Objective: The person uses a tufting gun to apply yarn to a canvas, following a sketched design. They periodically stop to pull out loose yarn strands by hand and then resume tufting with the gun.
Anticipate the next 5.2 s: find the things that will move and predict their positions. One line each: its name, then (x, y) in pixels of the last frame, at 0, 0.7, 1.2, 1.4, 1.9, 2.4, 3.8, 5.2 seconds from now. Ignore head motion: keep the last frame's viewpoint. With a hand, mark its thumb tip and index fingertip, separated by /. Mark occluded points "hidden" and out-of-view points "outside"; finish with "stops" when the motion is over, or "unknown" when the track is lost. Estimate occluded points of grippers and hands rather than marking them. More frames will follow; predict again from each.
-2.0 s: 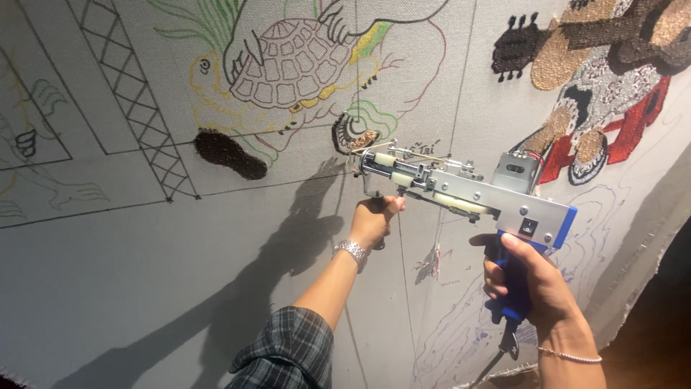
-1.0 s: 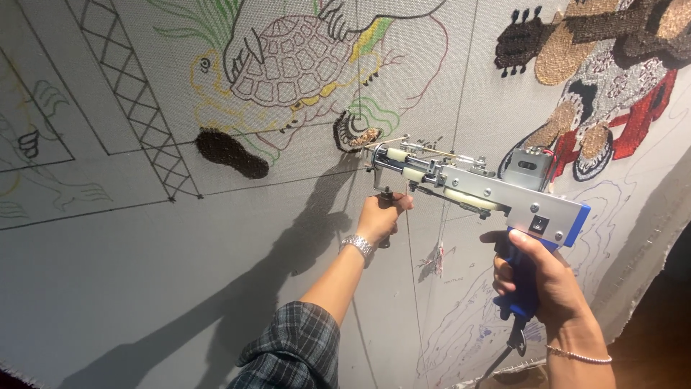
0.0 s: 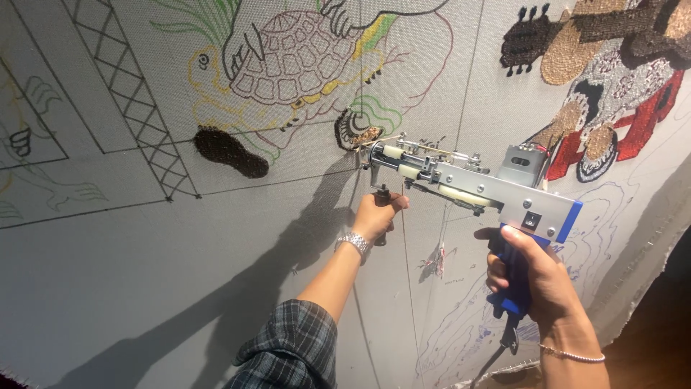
blue and silver tufting gun: (488, 194) (455, 195) (455, 198) (457, 197) (462, 198) (461, 195) (511, 203) (335, 278)
left hand: (408, 199)/(406, 205) (391, 185)/(384, 188) (388, 186)/(385, 186) (388, 184)/(386, 187) (392, 183)/(390, 185) (393, 184)/(388, 184) (423, 200)/(421, 199) (281, 313)/(279, 312)
right hand: (508, 231)/(490, 238) (456, 233)/(441, 241) (457, 235)/(443, 246) (458, 234)/(446, 247) (464, 234)/(449, 246) (467, 232)/(450, 244) (552, 249)/(507, 252) (359, 144)/(363, 147)

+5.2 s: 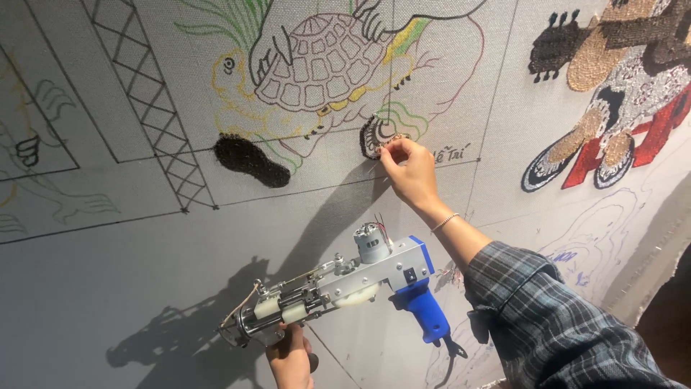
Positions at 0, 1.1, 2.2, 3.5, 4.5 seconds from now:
right hand: (383, 150)/(386, 153) (393, 153)/(395, 158) (379, 155)/(381, 157) (374, 172)/(376, 148) (386, 174)/(386, 151)

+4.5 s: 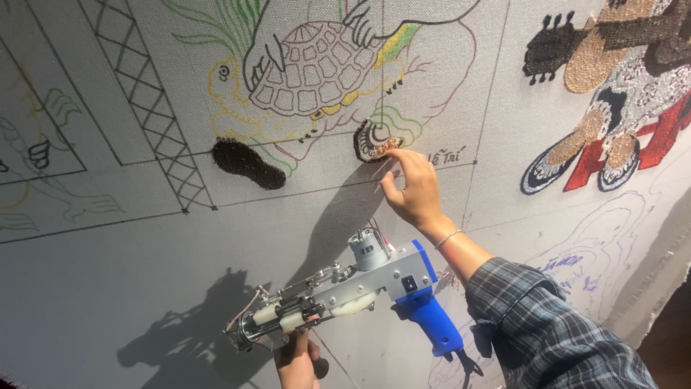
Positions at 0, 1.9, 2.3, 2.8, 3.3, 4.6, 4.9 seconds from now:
blue and silver tufting gun: (351, 291) (276, 213) (297, 221) (304, 232) (398, 224) (535, 225) (567, 211)
left hand: (307, 323)/(304, 316) (238, 270)/(240, 267) (261, 279)/(265, 272) (262, 285)/(266, 278) (329, 258)/(334, 256) (448, 236)/(441, 242) (467, 210)/(457, 217)
right hand: (388, 175)/(388, 152) (550, 342)/(543, 341) (443, 162)/(409, 176) (428, 257)/(418, 246) (462, 257)/(439, 266) (574, 262)/(556, 272) (598, 255)/(577, 262)

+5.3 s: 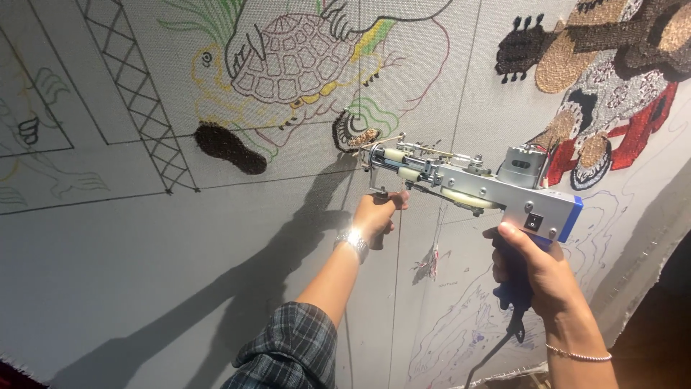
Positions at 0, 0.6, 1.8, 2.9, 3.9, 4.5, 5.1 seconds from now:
blue and silver tufting gun: (489, 194) (484, 190) (445, 193) (444, 189) (472, 199) (501, 209) (482, 203)
left hand: (406, 195)/(403, 202) (404, 193)/(400, 198) (386, 183)/(382, 185) (383, 183)/(380, 187) (404, 192)/(397, 183) (420, 197)/(423, 200) (404, 198)/(406, 199)
right hand: (505, 228)/(493, 239) (500, 224)/(488, 235) (443, 231)/(436, 237) (442, 223)/(437, 232) (484, 238)/(468, 244) (525, 249)/(494, 254) (503, 240)/(481, 250)

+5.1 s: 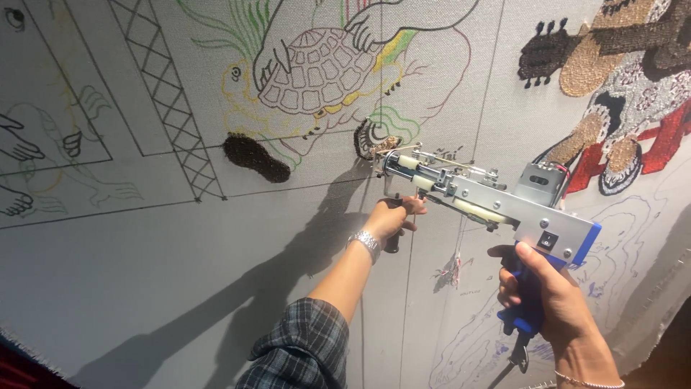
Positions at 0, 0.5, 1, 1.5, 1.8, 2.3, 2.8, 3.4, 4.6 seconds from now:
blue and silver tufting gun: (501, 207) (500, 208) (496, 210) (476, 204) (457, 201) (455, 199) (460, 200) (475, 201) (507, 208)
left hand: (420, 203)/(422, 203) (418, 208)/(423, 209) (420, 208)/(418, 212) (408, 197)/(402, 197) (394, 191)/(390, 196) (388, 189)/(384, 194) (390, 190)/(385, 192) (396, 187)/(398, 190) (433, 206)/(429, 212)
right hand: (524, 246)/(500, 256) (520, 247)/(503, 257) (515, 248)/(491, 258) (484, 241)/(464, 252) (455, 235)/(441, 245) (452, 234)/(440, 249) (455, 234)/(445, 248) (479, 237)/(461, 247) (526, 251)/(510, 257)

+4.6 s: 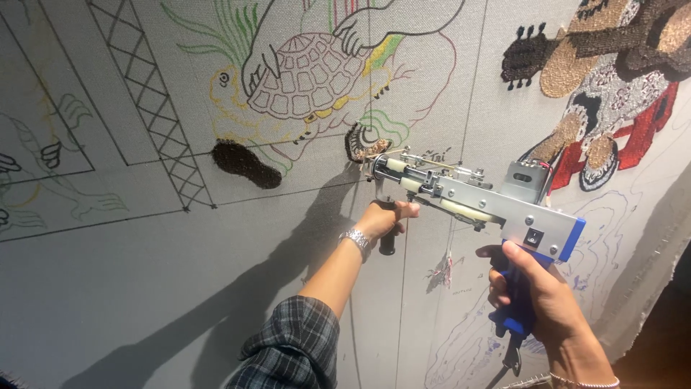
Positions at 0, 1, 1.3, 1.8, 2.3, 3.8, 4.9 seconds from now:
blue and silver tufting gun: (489, 206) (452, 204) (445, 202) (444, 204) (444, 204) (510, 214) (497, 215)
left hand: (419, 207)/(415, 214) (397, 199)/(390, 202) (387, 194)/(382, 194) (382, 195)/(377, 197) (381, 192)/(375, 200) (386, 186)/(381, 185) (348, 169)/(343, 172)
right hand: (509, 246)/(495, 254) (456, 240)/(445, 250) (447, 238)/(440, 242) (442, 238)/(434, 251) (444, 235)/(433, 250) (541, 258)/(501, 261) (523, 258)/(493, 262)

